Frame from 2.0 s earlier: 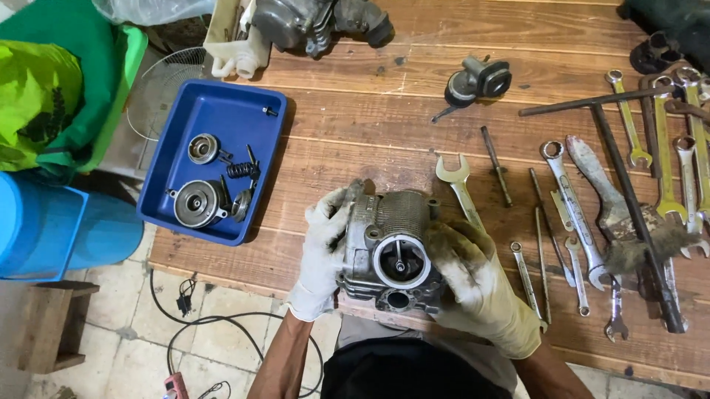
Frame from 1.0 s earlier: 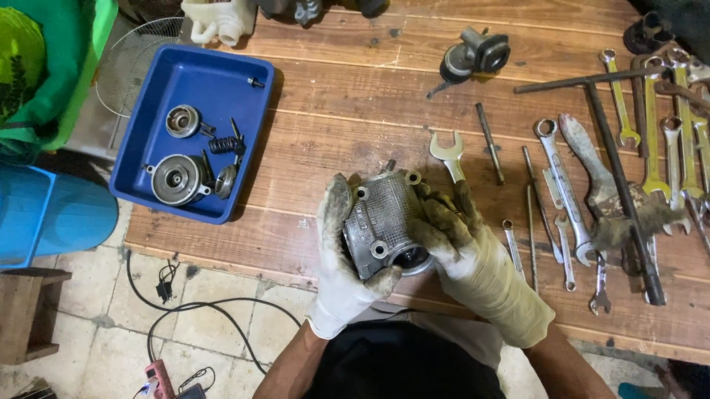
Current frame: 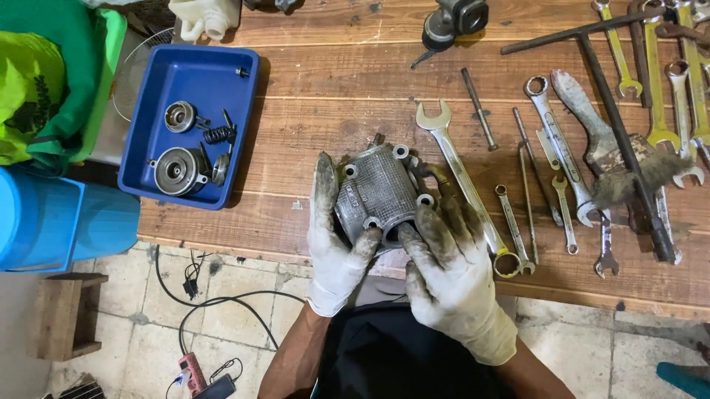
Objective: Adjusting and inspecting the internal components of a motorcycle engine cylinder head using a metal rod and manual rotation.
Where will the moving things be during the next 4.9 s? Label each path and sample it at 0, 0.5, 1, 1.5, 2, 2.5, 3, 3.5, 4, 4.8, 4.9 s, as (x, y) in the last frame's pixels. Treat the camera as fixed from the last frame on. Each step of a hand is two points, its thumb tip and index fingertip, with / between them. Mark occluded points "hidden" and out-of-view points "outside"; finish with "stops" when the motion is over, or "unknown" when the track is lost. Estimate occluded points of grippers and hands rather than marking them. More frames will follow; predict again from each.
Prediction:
grey metal motorcycle cylinder head: (380, 195) (369, 185) (357, 170) (347, 169) (343, 166) (348, 160) (346, 178) (367, 205) (358, 204) (356, 209) (359, 211)
left hand: (377, 226)/(328, 169) (341, 196)/(302, 145) (327, 171)/(295, 124) (322, 167)/(290, 119) (319, 163)/(294, 115) (327, 137)/(306, 92) (336, 188)/(303, 126) (335, 179)/(354, 157) (330, 154)/(340, 144) (323, 237)/(328, 220) (325, 236)/(329, 216)
right hand: (412, 265)/(402, 230) (413, 254)/(448, 189) (390, 224)/(420, 165) (355, 182)/(391, 112) (399, 163)/(390, 114) (405, 199)/(408, 151) (356, 203)/(412, 129) (430, 199)/(423, 170) (387, 239)/(436, 168) (404, 218)/(420, 174) (405, 226)/(421, 178)

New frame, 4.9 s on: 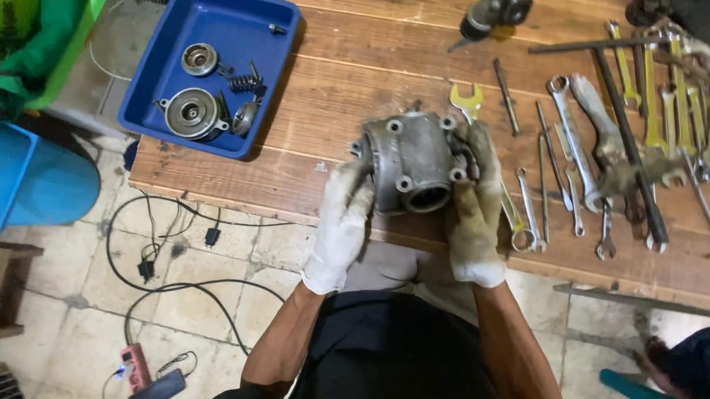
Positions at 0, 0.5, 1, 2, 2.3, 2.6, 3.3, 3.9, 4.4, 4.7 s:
left hand: (367, 188)/(371, 169) (364, 183)/(365, 166) (370, 181)/(372, 167) (376, 173)/(380, 155) (376, 174)/(378, 156) (372, 174)/(374, 156) stops
right hand: (465, 174)/(485, 130) (452, 204)/(484, 136) (427, 203)/(472, 150) (409, 223)/(429, 201) (401, 227)/(425, 204) (406, 227)/(428, 207) (426, 220)/(432, 210) (423, 219)/(427, 201) (436, 228)/(426, 210) (434, 229)/(426, 208)

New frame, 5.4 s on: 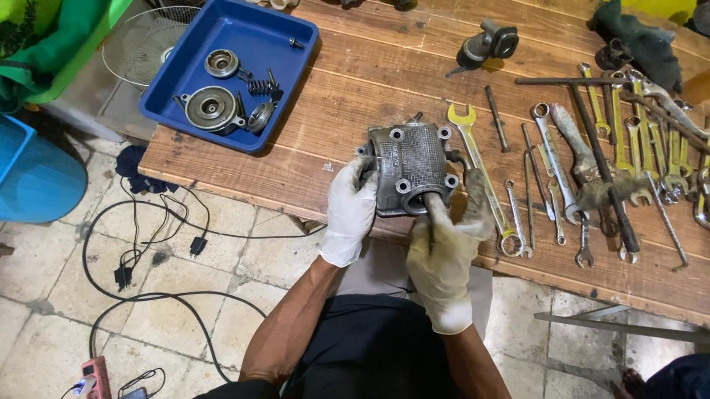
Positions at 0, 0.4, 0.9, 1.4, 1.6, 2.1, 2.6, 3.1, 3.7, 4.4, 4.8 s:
right hand: (427, 220)/(430, 197) (412, 221)/(429, 187) (415, 216)/(421, 196) (423, 215)/(428, 199) (425, 217)/(428, 200) (422, 218)/(427, 200) (429, 220)/(432, 199) (424, 214)/(435, 194) (423, 216)/(436, 199) (419, 221)/(436, 198) (431, 222)/(438, 202)

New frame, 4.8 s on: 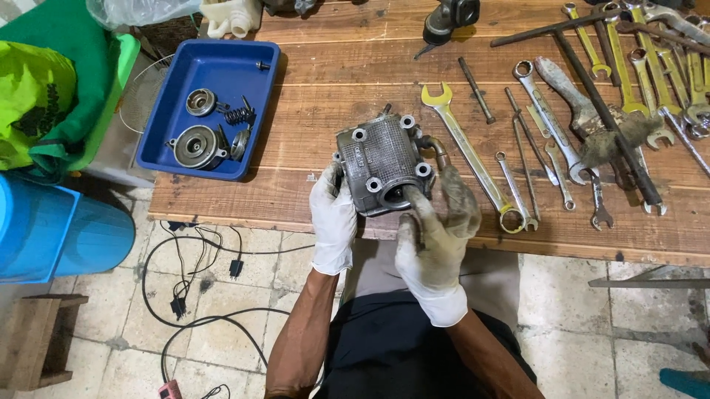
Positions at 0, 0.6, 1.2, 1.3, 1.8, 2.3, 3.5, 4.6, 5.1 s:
grey metal motorcycle cylinder head: (380, 162) (381, 161) (380, 161) (380, 161) (381, 160) (380, 162) (386, 146) (376, 154) (387, 148)
left hand: (351, 169)/(355, 160) (351, 168)/(351, 157) (351, 170)/(352, 155) (350, 170)/(351, 155) (352, 169)/(350, 155) (350, 173)/(351, 160) (454, 226)/(420, 202) (391, 231)/(391, 224) (361, 174)/(352, 154)
right hand: (406, 215)/(407, 194) (401, 205)/(402, 184) (396, 211)/(403, 189) (395, 213)/(403, 192) (396, 217)/(399, 192) (395, 203)/(430, 160) (355, 186)/(378, 107) (392, 188)/(393, 116) (395, 197)/(394, 120)

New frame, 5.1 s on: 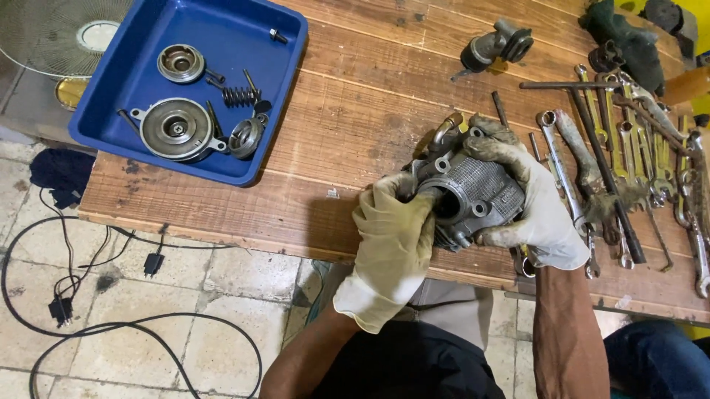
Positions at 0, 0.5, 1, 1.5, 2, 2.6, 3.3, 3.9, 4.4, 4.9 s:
grey metal motorcycle cylinder head: (466, 191) (471, 189) (486, 194) (499, 195) (501, 196) (507, 205) (506, 206) (499, 205) stops
left hand: (429, 214)/(423, 189) (433, 194)/(416, 153) (437, 209)/(440, 185) (430, 211)/(441, 199) (435, 208)/(446, 197) (441, 228)/(451, 216) (444, 232)/(452, 217) (448, 228)/(455, 221) (451, 231)/(454, 221) (457, 226)/(456, 220)
right hand: (473, 249)/(476, 160) (473, 241)/(479, 154) (484, 239)/(487, 153) (494, 241)/(500, 156) (495, 246)/(499, 157) (511, 248)/(497, 155) (511, 252)/(495, 161) stops

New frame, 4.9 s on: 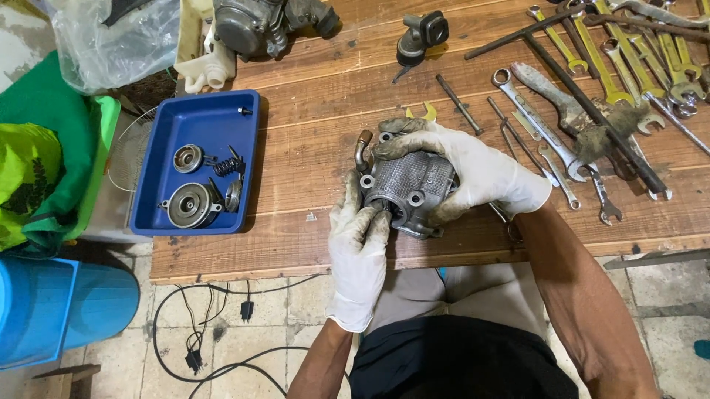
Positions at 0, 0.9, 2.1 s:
left hand: (388, 216)/(388, 211) (383, 221)/(385, 207) (239, 177)/(246, 156)

